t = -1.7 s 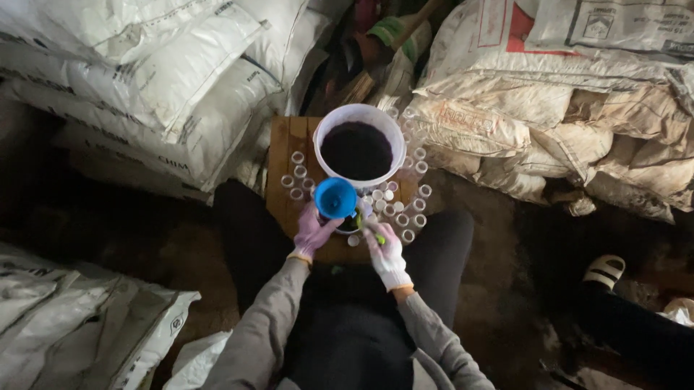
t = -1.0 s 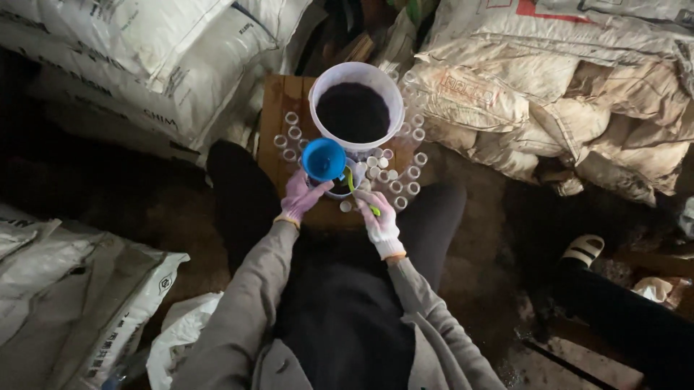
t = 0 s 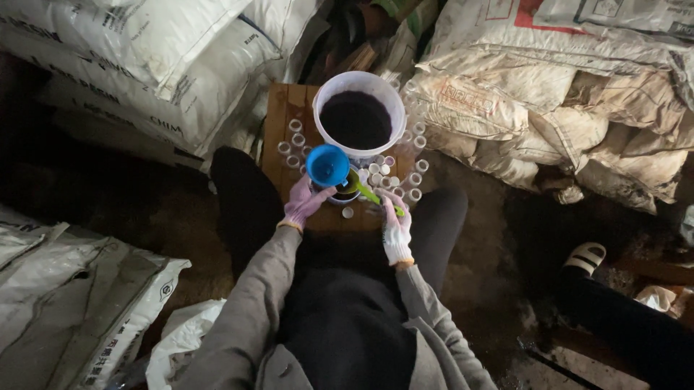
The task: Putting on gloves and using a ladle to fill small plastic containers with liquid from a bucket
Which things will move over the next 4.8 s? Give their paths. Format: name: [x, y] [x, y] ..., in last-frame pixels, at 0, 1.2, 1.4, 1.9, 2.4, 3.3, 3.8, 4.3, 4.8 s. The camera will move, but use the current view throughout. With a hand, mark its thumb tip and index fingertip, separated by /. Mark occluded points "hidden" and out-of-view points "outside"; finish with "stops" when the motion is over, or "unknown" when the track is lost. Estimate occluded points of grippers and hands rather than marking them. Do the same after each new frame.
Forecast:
green plastic ladle: [368, 193] [390, 174] [383, 179] [376, 179] [401, 169] [362, 192] [365, 192] [373, 191] [388, 188]
right hand: [382, 192]/[377, 187] [440, 192]/[427, 190] [425, 199]/[414, 194] [412, 225]/[399, 209] [434, 217]/[420, 202] [357, 197]/[357, 187] [372, 189]/[368, 183] [386, 192]/[382, 187] [415, 185]/[408, 183]

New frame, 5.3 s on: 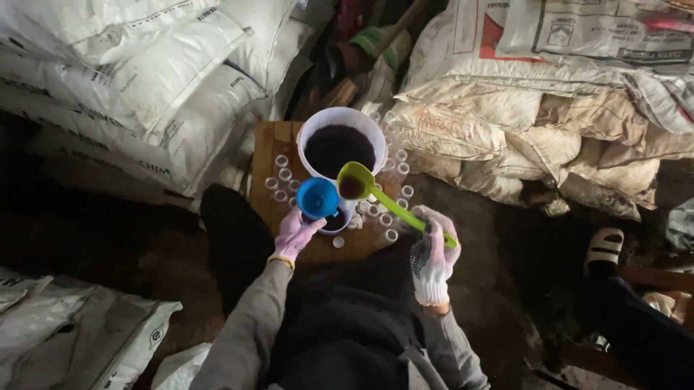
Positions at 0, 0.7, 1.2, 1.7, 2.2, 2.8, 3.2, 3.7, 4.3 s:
green plastic ladle: [388, 203] [391, 190] [377, 215] [349, 227] [349, 225] [358, 224] [357, 219] [354, 224] [353, 224]
right hand: [434, 216]/[420, 215] [439, 259]/[428, 237] [395, 228]/[387, 220] [344, 235]/[342, 226] [352, 225]/[349, 221] [389, 224]/[385, 225] [386, 231]/[384, 225] [370, 241]/[370, 234] [363, 213]/[364, 214]

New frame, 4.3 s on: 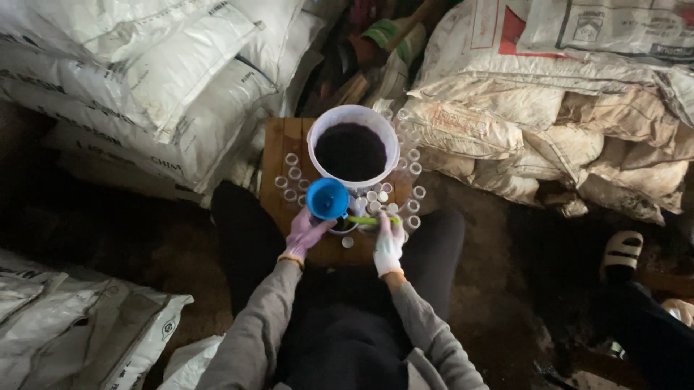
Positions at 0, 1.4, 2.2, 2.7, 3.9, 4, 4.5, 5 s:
green plastic ladle: [364, 221] [357, 224] [396, 215] [389, 200] [383, 216] [376, 220] [355, 221] [375, 219]
right hand: [374, 211]/[376, 211] [360, 233]/[357, 223] [443, 209]/[438, 213] [431, 217]/[418, 213] [414, 213]/[407, 214] [396, 217]/[390, 215] [357, 231]/[355, 223] [393, 214]/[389, 213]

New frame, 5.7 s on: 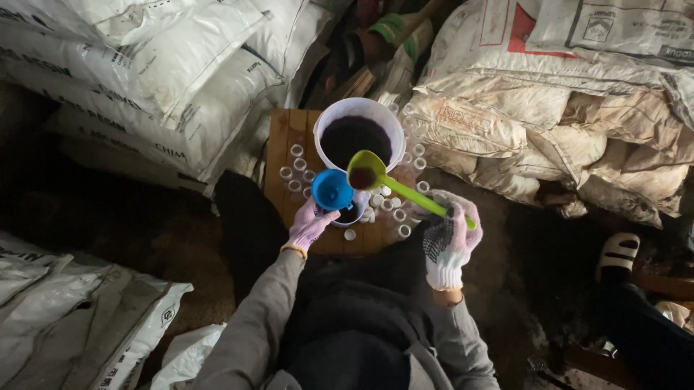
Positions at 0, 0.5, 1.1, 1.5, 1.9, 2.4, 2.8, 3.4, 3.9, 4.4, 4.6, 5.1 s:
green plastic ladle: [403, 191] [397, 185] [409, 184] [413, 182] [399, 197] [362, 212] [361, 220] [372, 211] [362, 215] [373, 216] [379, 212] [405, 203]
right hand: [459, 206]/[448, 201] [447, 220]/[439, 206] [479, 255]/[467, 231] [481, 254]/[471, 231] [428, 210]/[420, 207] [362, 222]/[359, 213] [370, 213]/[366, 210] [405, 215]/[405, 216] [367, 218]/[366, 211] [391, 210]/[390, 207] [403, 210]/[398, 209] [449, 211]/[441, 210]

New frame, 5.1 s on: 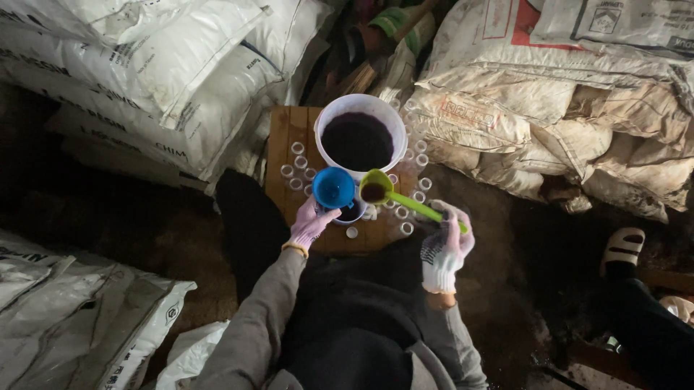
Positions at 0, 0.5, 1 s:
green plastic ladle: [407, 202] [393, 194] [385, 190]
right hand: [452, 209]/[443, 208] [440, 215]/[428, 208] [415, 219]/[419, 211]

